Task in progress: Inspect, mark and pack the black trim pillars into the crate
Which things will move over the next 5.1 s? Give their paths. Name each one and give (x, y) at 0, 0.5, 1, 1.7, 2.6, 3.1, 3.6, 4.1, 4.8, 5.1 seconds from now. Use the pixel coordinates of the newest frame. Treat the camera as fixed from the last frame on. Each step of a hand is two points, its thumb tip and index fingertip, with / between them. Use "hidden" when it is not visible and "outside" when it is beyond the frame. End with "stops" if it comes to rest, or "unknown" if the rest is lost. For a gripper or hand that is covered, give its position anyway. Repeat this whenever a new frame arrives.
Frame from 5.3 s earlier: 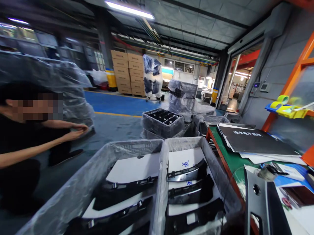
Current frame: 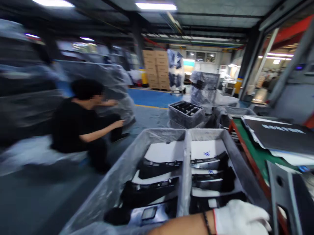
black trim pillar with rectangular cutout: (289, 206) (294, 227) outside outside outside (252, 169) (275, 218) outside outside (278, 181)

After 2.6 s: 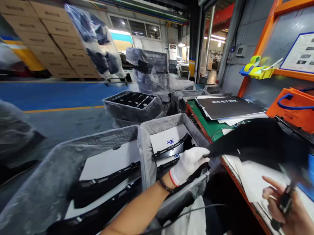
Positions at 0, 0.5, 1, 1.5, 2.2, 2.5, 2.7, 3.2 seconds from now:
black trim pillar with rectangular cutout: (258, 144) (200, 144) (215, 175) (222, 193) (222, 189) (215, 146) (207, 136) (213, 144)
utility knife: (286, 199) (243, 189) (243, 190) (240, 218) (236, 220) (261, 207) (247, 204) (229, 201)
left hand: (208, 157)/(210, 157) (199, 150)/(201, 154) (219, 190)/(222, 190) outside/(229, 231) outside (209, 165)/(211, 168) (199, 142)/(196, 148) (204, 147)/(198, 149)
right hand: (283, 190)/(256, 181) (243, 196)/(237, 193) (248, 202)/(239, 189) (248, 218)/outside (244, 221)/outside (258, 212)/(252, 207) (250, 211)/(242, 196) (234, 207)/(225, 196)

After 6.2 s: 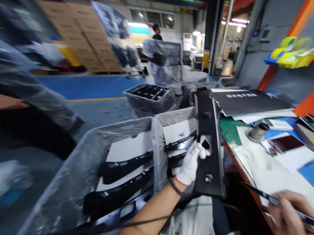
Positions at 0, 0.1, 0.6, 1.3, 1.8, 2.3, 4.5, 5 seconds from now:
black trim pillar with rectangular cutout: (210, 140) (213, 141) (223, 152) (229, 167) (232, 154) (234, 156) hidden (177, 125)
black marker pen: (277, 201) (277, 210) (291, 202) outside (271, 222) (270, 219) hidden hidden
left hand: (200, 146)/(204, 154) (204, 147)/(204, 157) (215, 158)/(212, 171) (218, 171)/(218, 183) (226, 163)/(223, 176) (231, 164)/(226, 177) unknown
right hand: (258, 180)/(254, 178) (264, 198)/(256, 194) (270, 184)/(265, 184) (302, 164)/(293, 161) (242, 192)/(241, 197) (245, 192)/(242, 199) unknown

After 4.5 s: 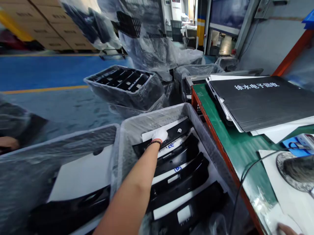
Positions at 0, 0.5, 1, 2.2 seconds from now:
black trim pillar with rectangular cutout: hidden (161, 139) (174, 144) hidden
black sheet with white Chinese lettering: (262, 99) (262, 99) (262, 98) (145, 165)

